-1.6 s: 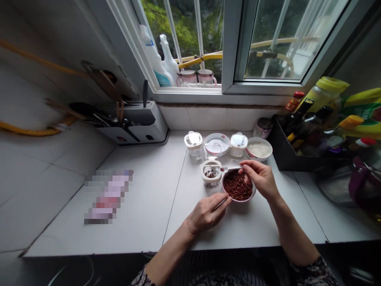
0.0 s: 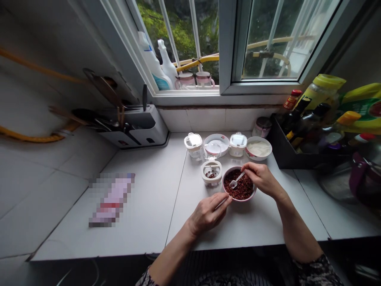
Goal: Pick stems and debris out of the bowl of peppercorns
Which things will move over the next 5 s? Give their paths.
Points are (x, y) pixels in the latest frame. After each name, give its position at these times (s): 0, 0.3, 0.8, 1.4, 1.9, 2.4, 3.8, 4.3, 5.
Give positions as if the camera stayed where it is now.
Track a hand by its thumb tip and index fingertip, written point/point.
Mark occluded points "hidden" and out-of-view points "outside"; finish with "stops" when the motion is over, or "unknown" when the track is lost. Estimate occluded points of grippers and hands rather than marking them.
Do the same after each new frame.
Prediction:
small white plastic spoon: (237, 180) (238, 179) (238, 178) (228, 167) (221, 172) (244, 168) (238, 173) (230, 166) (237, 171)
right hand: (245, 170)/(241, 174) (246, 168)/(242, 172) (247, 167)/(243, 171) (241, 165)/(237, 164) (235, 179)/(224, 176) (254, 166)/(247, 167) (248, 164)/(246, 166) (243, 164)/(239, 163) (250, 166)/(244, 168)

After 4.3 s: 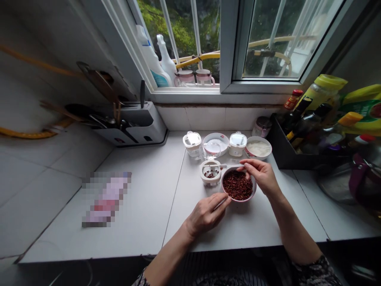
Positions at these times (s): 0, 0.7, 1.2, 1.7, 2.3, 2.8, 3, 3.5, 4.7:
small white plastic spoon: (230, 165) (237, 171) (233, 178) (235, 175) (226, 165) (229, 168) (237, 171) (234, 175) (222, 167)
right hand: (243, 164)/(239, 163) (250, 166)/(244, 168) (244, 169)/(239, 172) (246, 166)/(242, 168) (239, 164)/(235, 162) (245, 168)/(237, 167) (249, 165)/(243, 167) (246, 167)/(240, 169) (238, 169)/(230, 166)

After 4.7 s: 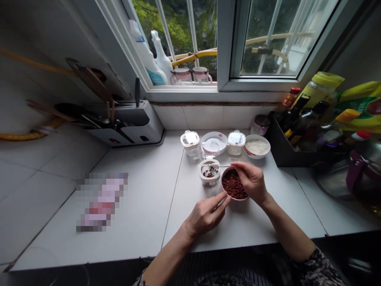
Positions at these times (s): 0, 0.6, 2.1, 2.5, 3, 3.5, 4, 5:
small white plastic spoon: (221, 166) (236, 170) (233, 173) (232, 176) (231, 177) (232, 175) (224, 166) (232, 176)
right hand: (237, 168)/(230, 165) (248, 164)/(242, 165) (245, 165)/(241, 165) (243, 168)/(238, 169) (243, 169)/(236, 170) (243, 167)/(239, 168) (238, 166)/(232, 163) (243, 169)/(237, 172)

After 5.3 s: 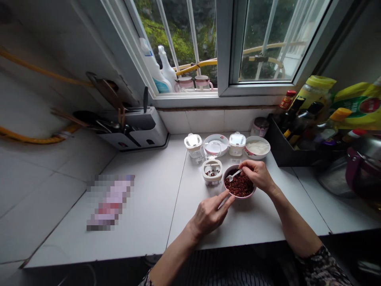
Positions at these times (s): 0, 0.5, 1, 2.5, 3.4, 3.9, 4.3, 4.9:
small white plastic spoon: (234, 176) (235, 171) (222, 167) (237, 170) (225, 167) (229, 167) (235, 174) (236, 177)
right hand: (244, 168)/(239, 170) (246, 164)/(243, 165) (236, 168)/(230, 165) (247, 162)/(242, 164) (237, 165)/(233, 163) (244, 167)/(237, 166) (244, 165)/(239, 168) (246, 167)/(240, 171)

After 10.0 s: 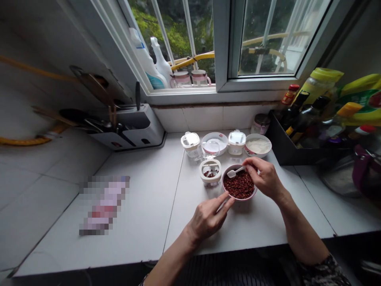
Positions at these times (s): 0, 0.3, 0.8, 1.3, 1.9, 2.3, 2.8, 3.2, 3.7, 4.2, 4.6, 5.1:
small white plastic spoon: (236, 172) (240, 180) (238, 176) (234, 165) (222, 168) (236, 176) (236, 175) (235, 173) (226, 165) (235, 168) (235, 177) (236, 174)
right hand: (247, 164)/(241, 167) (248, 168)/(243, 173) (247, 165)/(244, 169) (244, 160)/(242, 160) (240, 171)/(230, 169) (245, 166)/(241, 170) (246, 165)/(242, 169) (244, 165)/(242, 167) (238, 163)/(234, 162) (247, 162)/(241, 164) (245, 169)/(239, 173) (247, 166)/(243, 168)

